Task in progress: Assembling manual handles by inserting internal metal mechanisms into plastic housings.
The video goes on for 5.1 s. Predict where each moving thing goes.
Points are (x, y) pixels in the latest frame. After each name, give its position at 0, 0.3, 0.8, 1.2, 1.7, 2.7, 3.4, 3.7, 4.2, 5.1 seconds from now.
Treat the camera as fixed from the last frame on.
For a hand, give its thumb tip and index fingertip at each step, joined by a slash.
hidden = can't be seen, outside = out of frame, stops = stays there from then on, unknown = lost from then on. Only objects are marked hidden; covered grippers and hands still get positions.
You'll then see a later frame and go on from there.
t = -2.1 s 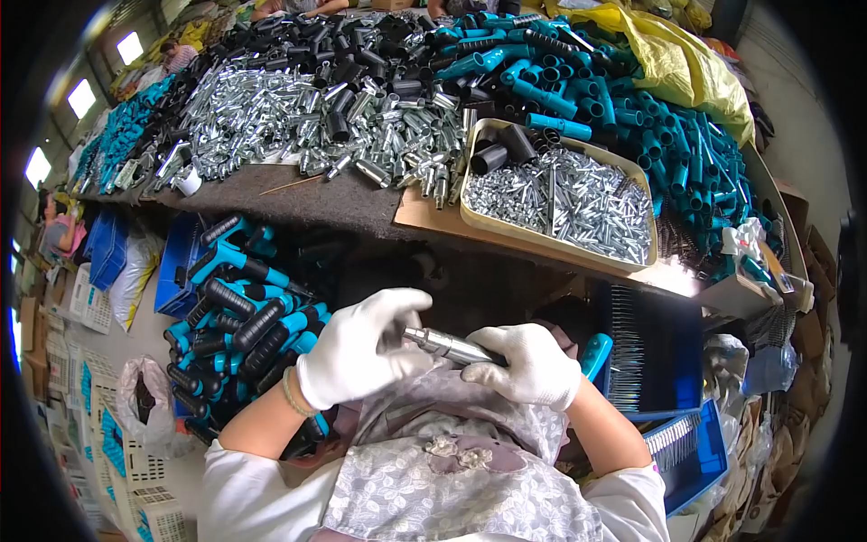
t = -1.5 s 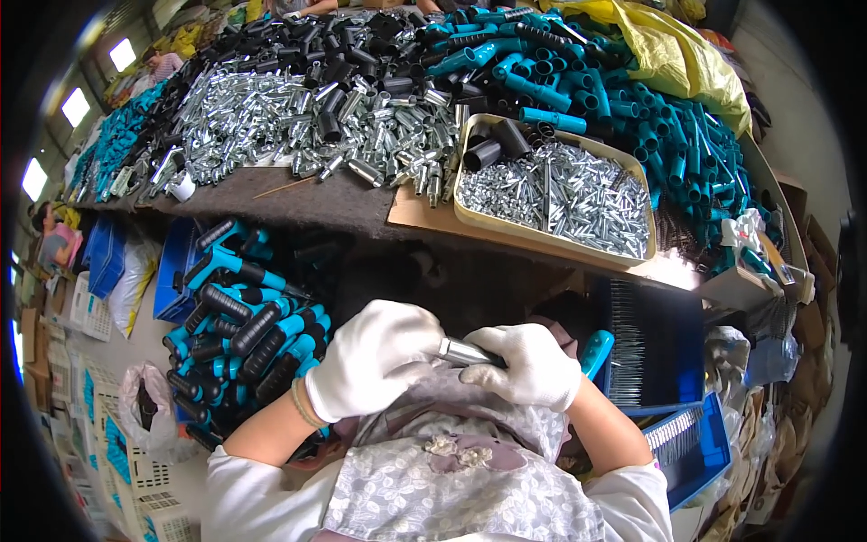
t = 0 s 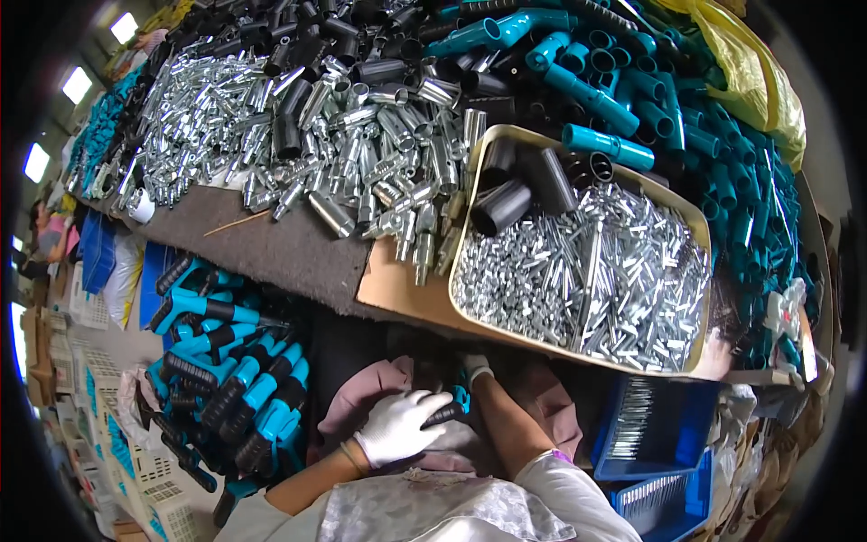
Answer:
teal and black assembled handle: (454, 405) (460, 393) (461, 385) (469, 383) (475, 363) hidden (184, 351) (183, 303) stops
left hand: (446, 429)/(449, 398) (459, 411)/(458, 383) (463, 409)/(461, 381) (467, 412)/(465, 386) (476, 391)/(465, 373) (464, 394)/(463, 381) (185, 399)/(164, 353) (195, 361)/(194, 347) (310, 387)/(314, 350) (286, 327)/(298, 304)
right hand: (454, 347)/(455, 344) (455, 346)/(452, 346) (449, 346)/(449, 345) (449, 349)/(452, 347) (457, 351)/(461, 350) (461, 344)/(460, 337) (491, 350)/(479, 348) (478, 366)/(468, 362) (448, 376)/(435, 370) (424, 419)/(417, 406)

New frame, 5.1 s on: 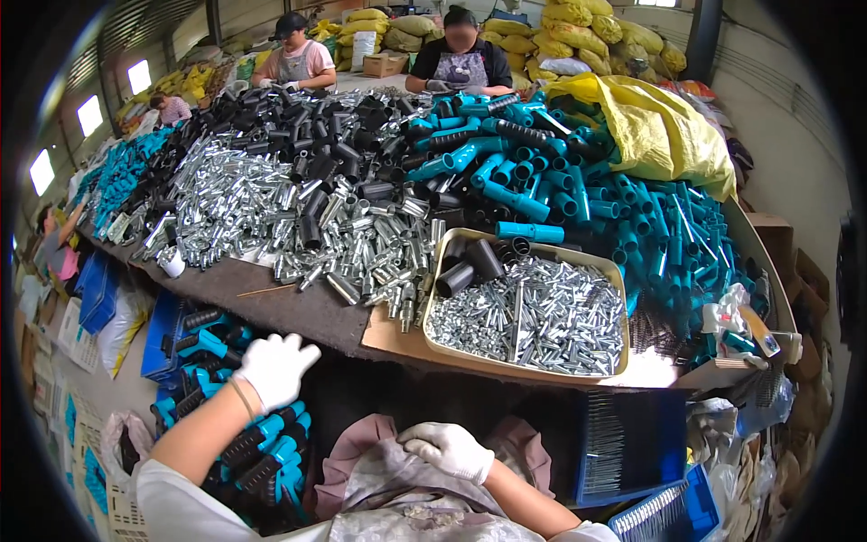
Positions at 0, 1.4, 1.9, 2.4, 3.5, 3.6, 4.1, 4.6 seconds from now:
teal and black assembled handle: (207, 344) (218, 366) stops
short steel cylinder: (343, 289) (343, 289) (343, 289) (351, 291) (406, 429) (406, 438) (418, 453) (406, 469)
slotted steel tube: hidden hidden hidden hidden (454, 410) (482, 419) (451, 437) (408, 461)
left hand: (297, 374)/(307, 359) (195, 411)/(204, 388) (265, 414)/(267, 396) (344, 301)/(343, 287) (413, 442)/(414, 418) (413, 451)/(413, 427) (436, 467)/(435, 443) (414, 487)/(429, 461)
right hand: (409, 446)/(402, 440) (422, 328)/(411, 315) (426, 266)/(426, 256) (428, 246)/(427, 244) (480, 445)/(453, 418) (471, 447)/(458, 412) (426, 466)/(421, 437) (533, 282)/(532, 267)

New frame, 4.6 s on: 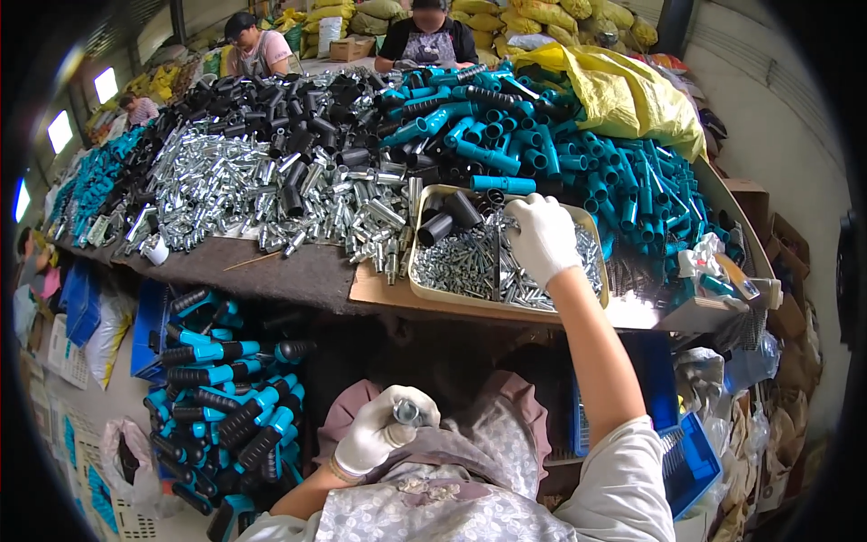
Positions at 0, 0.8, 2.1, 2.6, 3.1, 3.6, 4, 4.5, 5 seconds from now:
short steel cylinder: (405, 416) (367, 370) (426, 430) (435, 430) (435, 419) (377, 393) (380, 395) (375, 418) (402, 436)
slotted steel tube: (406, 411) (422, 383) (442, 428) (451, 424) (452, 406) (392, 365) (399, 371) (408, 398) (438, 426)
dark coil spring: hidden (465, 400) (448, 427) (459, 424) (459, 403) (396, 356) (405, 361) (419, 391) (446, 425)
thin steel plunger rod: hidden hidden hidden hidden (589, 376) (436, 416) (441, 419) (487, 382) (476, 415)
left hand: (415, 435)/(427, 410) (357, 370)/(353, 337) (424, 439)/(429, 420) (429, 437)/(436, 415) (435, 435)/(438, 407) (393, 397)/(386, 371) (392, 402)/(389, 377) (400, 424)/(393, 394) (423, 444)/(423, 416)
right hand: (511, 231)/(510, 217) (488, 404)/(476, 398) (589, 405)/(586, 400) (583, 404)/(581, 400) (603, 378)/(608, 369) (440, 428)/(435, 410) (441, 427)/(440, 411) (507, 391)/(505, 387) (470, 425)/(469, 417)

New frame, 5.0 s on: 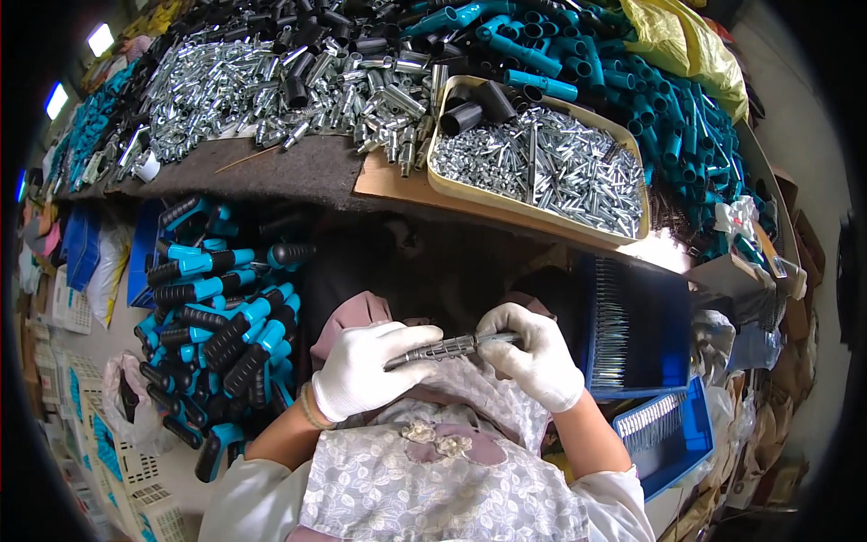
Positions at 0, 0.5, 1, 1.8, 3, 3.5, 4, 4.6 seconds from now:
short steel cylinder: (406, 358) (407, 353) (412, 341) (407, 326) (400, 351) hidden hidden hidden
slotted steel tube: (448, 348) (456, 343) (455, 327) (448, 312) hidden hidden hidden hidden
dark coil spring: (458, 347) (466, 340) (463, 323) (459, 308) hidden hidden hidden hidden
thin steel plunger rod: (493, 339) (493, 332) (475, 320) hidden hidden hidden hidden hidden
teal plastic housing: (542, 85) (542, 85) (542, 85) (540, 84) (493, 341) (454, 377) (446, 380) (480, 350)
left hand: (429, 369)/(432, 334) (436, 364)/(440, 332) (434, 347)/(434, 318) (428, 336)/(426, 307) (422, 364)/(421, 329) (422, 405)/(431, 360) (451, 405)/(471, 362) (462, 375)/(471, 334)
right hand: (486, 350)/(484, 340) (502, 343)/(506, 308) (487, 360)/(478, 318) (567, 97)/(555, 83) (521, 374)/(499, 333) (461, 393)/(463, 361) (458, 391)/(448, 344) (581, 176)/(579, 172)

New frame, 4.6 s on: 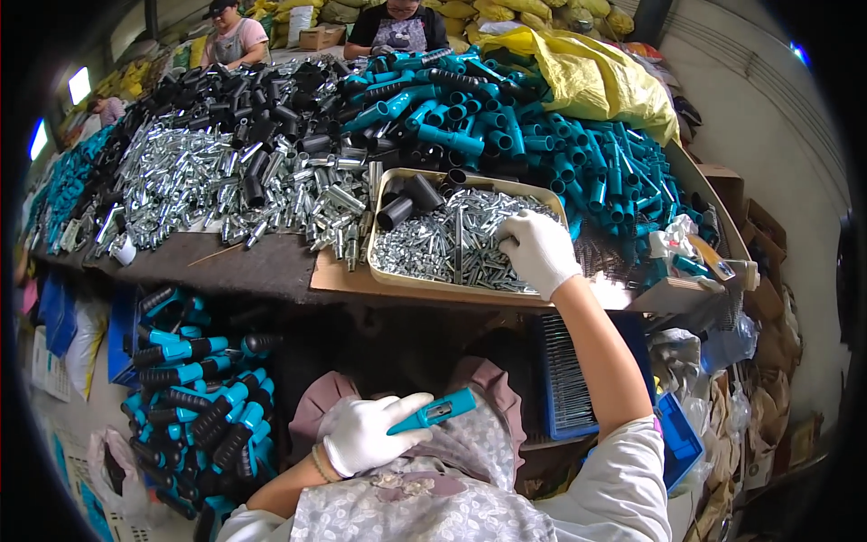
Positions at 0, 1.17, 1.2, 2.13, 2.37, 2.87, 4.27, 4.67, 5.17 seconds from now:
teal plastic housing: (433, 412) (407, 400) (407, 400) (398, 396) (406, 398) (398, 414) (383, 371) (394, 380) (386, 382)
small steel pin: hidden (421, 397) (420, 398) (450, 385) (424, 399) hidden hidden hidden hidden
left hand: (423, 436)/(424, 399) (406, 422)/(403, 390) (402, 423)/(400, 391) (384, 421)/(385, 388) (390, 422)/(393, 388) (403, 426)/(399, 398) (379, 399)/(371, 357) (386, 405)/(380, 366) (382, 406)/(373, 368)
right hand: (506, 244)/(505, 241) (442, 397)/(438, 391) (443, 398)/(439, 392) (457, 384)/(458, 379) (441, 401)/(440, 395) (422, 412)/(419, 398) (406, 248)/(413, 241) (407, 252)/(415, 244) (424, 230)/(423, 224)

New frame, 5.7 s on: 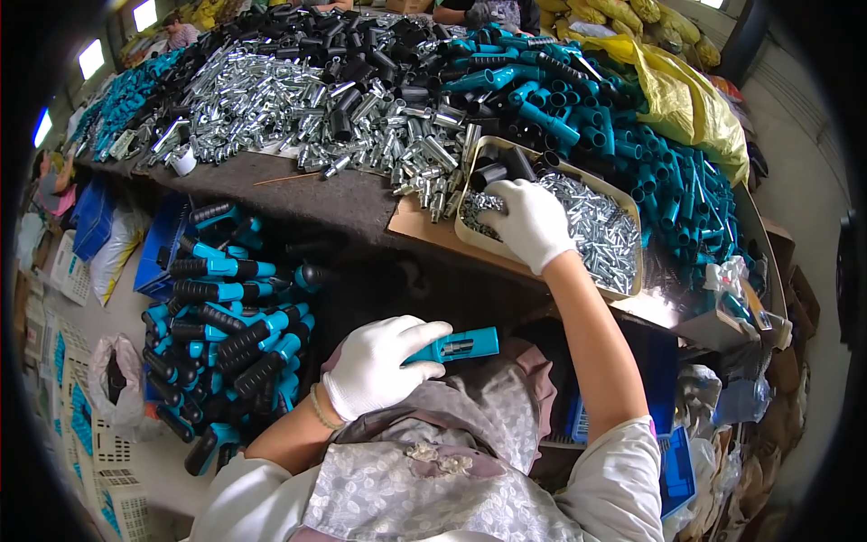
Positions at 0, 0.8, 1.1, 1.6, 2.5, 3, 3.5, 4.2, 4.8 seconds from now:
short steel cylinder: hidden hidden hidden hidden hidden (410, 380) (396, 374) (386, 375) (400, 397)
teal plastic housing: (454, 346) (453, 346) (435, 353) (428, 353) (455, 334) (438, 310) (436, 313) (410, 303) (454, 343)
black plastic sleeve: (488, 176) (488, 176) (488, 176) (488, 176) (488, 176) (488, 176) (488, 176) (493, 182) (504, 284)
left hand: (438, 369)/(445, 329) (432, 370)/(446, 304) (429, 371)/(446, 300) (428, 372)/(426, 307) (436, 362)/(438, 323) (425, 326)/(437, 306) (419, 334)/(428, 309) (381, 308)/(411, 301) (436, 353)/(452, 339)
right hand: (488, 214)/(495, 205) (463, 309)/(461, 304) (441, 354)/(443, 333) (451, 360)/(442, 336) (496, 209)/(497, 206) (442, 323)/(447, 321) (436, 326)/(436, 306) (510, 185)/(497, 168) (536, 286)/(509, 248)

